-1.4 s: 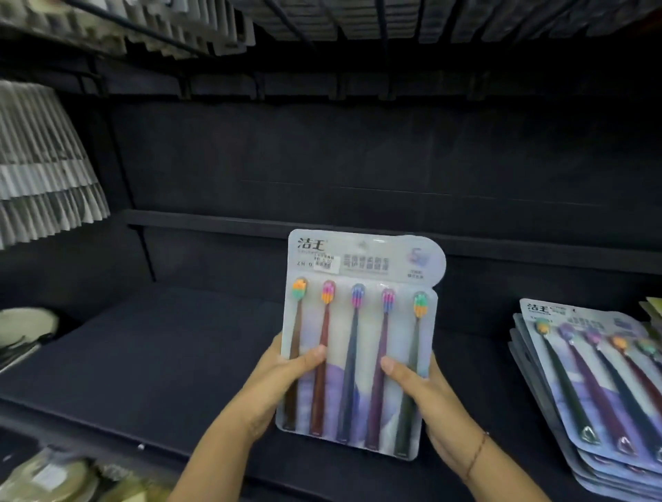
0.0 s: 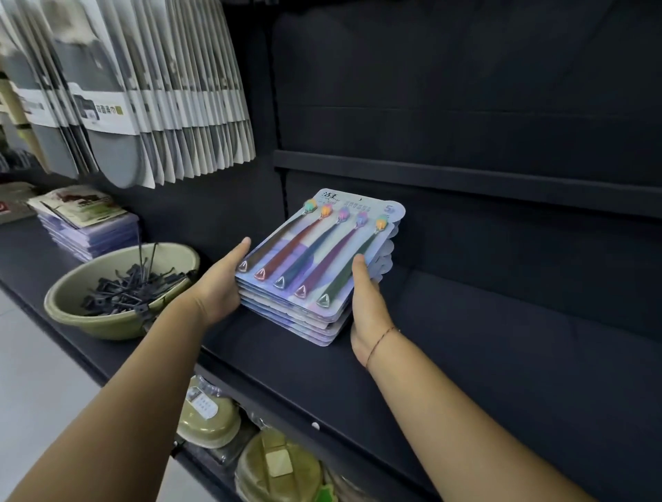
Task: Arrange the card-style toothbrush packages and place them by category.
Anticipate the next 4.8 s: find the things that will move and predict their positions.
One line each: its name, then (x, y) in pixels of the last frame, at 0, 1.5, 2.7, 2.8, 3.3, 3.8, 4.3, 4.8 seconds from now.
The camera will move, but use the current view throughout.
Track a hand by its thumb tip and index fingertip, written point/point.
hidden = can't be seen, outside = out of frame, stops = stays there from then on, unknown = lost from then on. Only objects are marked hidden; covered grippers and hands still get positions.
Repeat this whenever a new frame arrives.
stack of purple toothbrush packs: (319, 259) (319, 255) (332, 255) (331, 255) (323, 258) stops
single yellow-topped toothbrush pack: hidden hidden hidden hidden (406, 307) outside hidden hidden
left hand: (253, 237)/(280, 254) (222, 254)/(268, 267) (349, 317)/(338, 269) (348, 310)/(339, 263) (337, 310)/(322, 272) (534, 359)/(468, 269) outside unknown
right hand: (349, 255)/(346, 263) (310, 325)/(349, 292) (358, 318)/(355, 318) (373, 314)/(370, 316) (435, 323)/(427, 329) outside unknown

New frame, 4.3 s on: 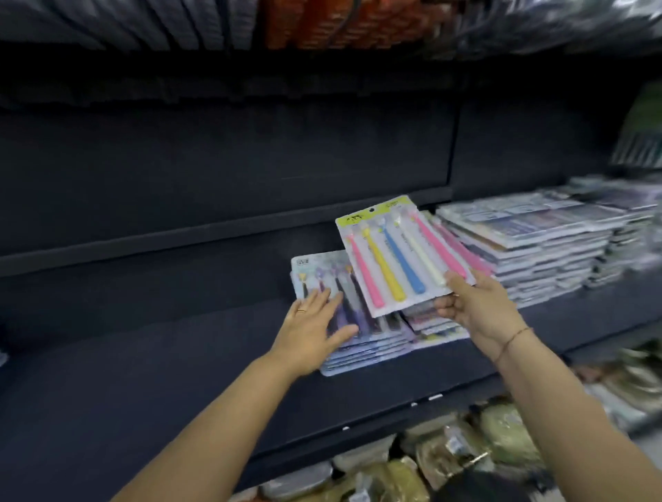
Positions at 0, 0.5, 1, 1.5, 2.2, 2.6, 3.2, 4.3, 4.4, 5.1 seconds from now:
single yellow-topped toothbrush pack: (401, 256) (427, 249) (434, 246) stops
left hand: (353, 324)/(340, 287) (367, 336)/(351, 299) (77, 314)/(53, 302) outside outside outside outside outside outside (222, 313)/(227, 318)
right hand: (444, 274)/(461, 266) (484, 266)/(475, 293) (212, 316)/(194, 345) outside outside outside outside outside outside (278, 289)/(288, 270)

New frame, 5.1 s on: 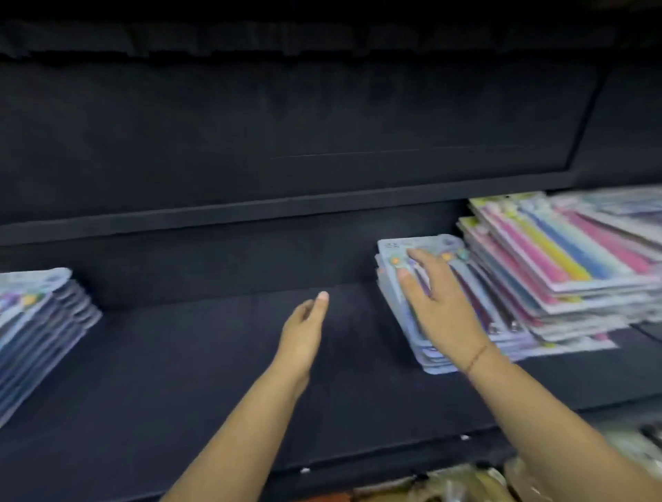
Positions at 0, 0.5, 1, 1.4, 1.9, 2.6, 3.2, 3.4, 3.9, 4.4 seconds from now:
stack of purple toothbrush packs: (450, 300) (458, 295) (422, 284) (369, 296) (338, 303) (125, 339) (118, 333) (119, 333) (104, 338) (104, 338)
left hand: (327, 293)/(322, 299) (430, 273)/(430, 295) (424, 315)/(399, 302) (366, 354)/(334, 295) (315, 330)/(298, 311) (62, 368)/(16, 397) (81, 360)/(26, 416) (81, 358)/(24, 416) (269, 326)/(245, 309) (557, 230)/(549, 258)
right hand: (399, 273)/(405, 253) (476, 302)/(489, 282) (466, 304)/(488, 269) (402, 319)/(407, 271) (365, 317)/(366, 292) (135, 319)/(183, 333) (132, 318)/(167, 318) (135, 319)/(168, 317) (339, 283)/(339, 264) (634, 268)/(659, 253)

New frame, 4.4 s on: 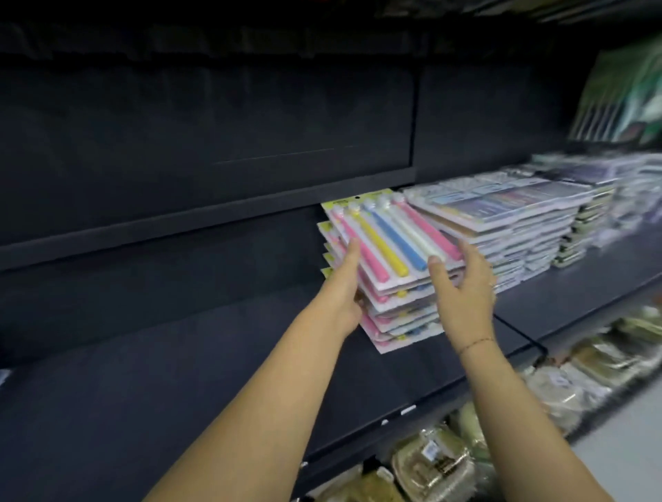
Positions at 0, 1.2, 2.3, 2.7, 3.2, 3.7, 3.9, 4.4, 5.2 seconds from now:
single yellow-topped toothbrush pack: (391, 236) (250, 309) (110, 356) (46, 382) (10, 391) outside stops
stack of yellow-topped toothbrush packs: (393, 254) (248, 301) (123, 352) (62, 391) (27, 402) (8, 409) outside stops
stack of yellow-topped toothbrush packs: (393, 321) (393, 321) (393, 321) (393, 321) (393, 321) (393, 321) (393, 321) (384, 283) (369, 287)
left hand: (366, 229)/(377, 255) (241, 386)/(222, 322) (38, 351)/(66, 355) outside outside outside outside (335, 287)/(329, 321) (388, 289)/(375, 296)
right hand: (433, 256)/(456, 237) (270, 335)/(290, 273) (78, 353)/(138, 340) (35, 363)/(60, 378) (10, 367)/(72, 375) outside/(48, 371) (104, 323)/(148, 296) (406, 282)/(419, 263) (407, 278)/(402, 269)

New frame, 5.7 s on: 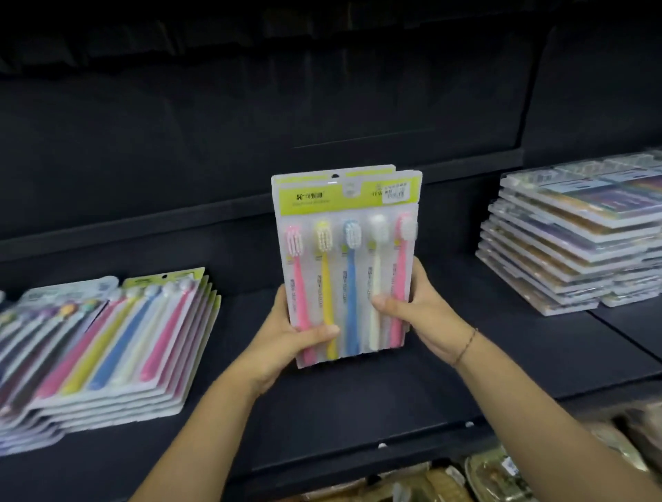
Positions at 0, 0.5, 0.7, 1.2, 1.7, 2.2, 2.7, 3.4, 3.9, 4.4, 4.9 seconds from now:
stack of yellow-topped toothbrush packs: (348, 267) (332, 294) (328, 292) (290, 323) (255, 321) (245, 322) (250, 319) (258, 324) (252, 320) (214, 326) (214, 326)
left hand: (341, 333)/(316, 277) (324, 332)/(299, 288) (318, 312)/(292, 290) (237, 305)/(219, 304) (165, 330)/(149, 310) (179, 395)/(185, 325) (203, 388)/(194, 327) (216, 362)/(199, 345) (216, 360)/(194, 341) (467, 272)/(449, 264) (605, 162)/(568, 216)
right hand: (369, 304)/(382, 257) (340, 328)/(355, 277) (334, 312)/(347, 284) (297, 306)/(307, 323) (259, 309)/(270, 331) (238, 338)/(259, 294) (240, 329)/(251, 300) (237, 368)/(258, 307) (242, 363)/(261, 303) (528, 242)/(536, 195) (640, 202)/(619, 189)

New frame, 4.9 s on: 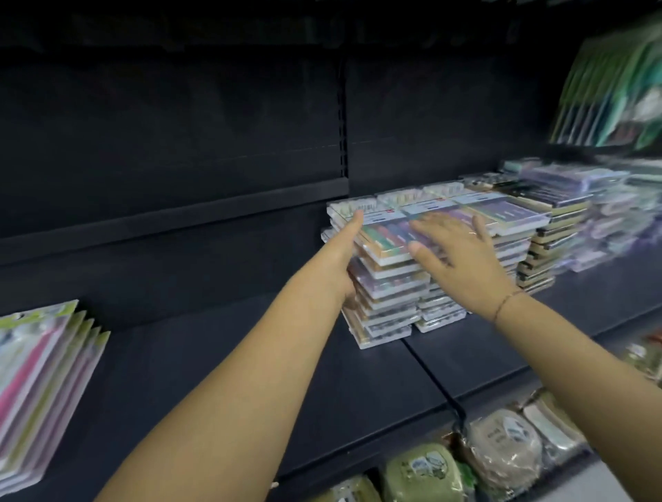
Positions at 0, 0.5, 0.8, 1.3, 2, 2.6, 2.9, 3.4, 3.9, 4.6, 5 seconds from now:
stack of clear toothbrush boxes: (374, 271) (374, 271) (378, 271) (372, 270) (299, 299) (299, 304) (228, 327) (169, 338) (174, 334) (169, 341) (172, 330)
small bunch of white-backed toothbrush boxes: hidden hidden hidden hidden (343, 289) (331, 316) (263, 337) (176, 361) (215, 331) (46, 329) (70, 314)
left hand: (380, 199)/(379, 247) (353, 219)/(386, 258) (334, 279)/(369, 288) (333, 285)/(373, 289) (234, 296)/(283, 300) (262, 283)/(294, 290) (174, 311)/(211, 311) (68, 372)/(53, 316) (108, 382)/(74, 328) outside/(36, 319) (11, 368)/(43, 317)
right hand: (406, 240)/(407, 223) (445, 289)/(436, 279) (407, 323)/(416, 302) (389, 313)/(380, 298) (379, 279)/(359, 285) (305, 296)/(315, 281) (239, 326)/(257, 314) (130, 445)/(202, 332) (212, 355)/(236, 320) (40, 393)/(46, 297) (103, 332)/(114, 298)

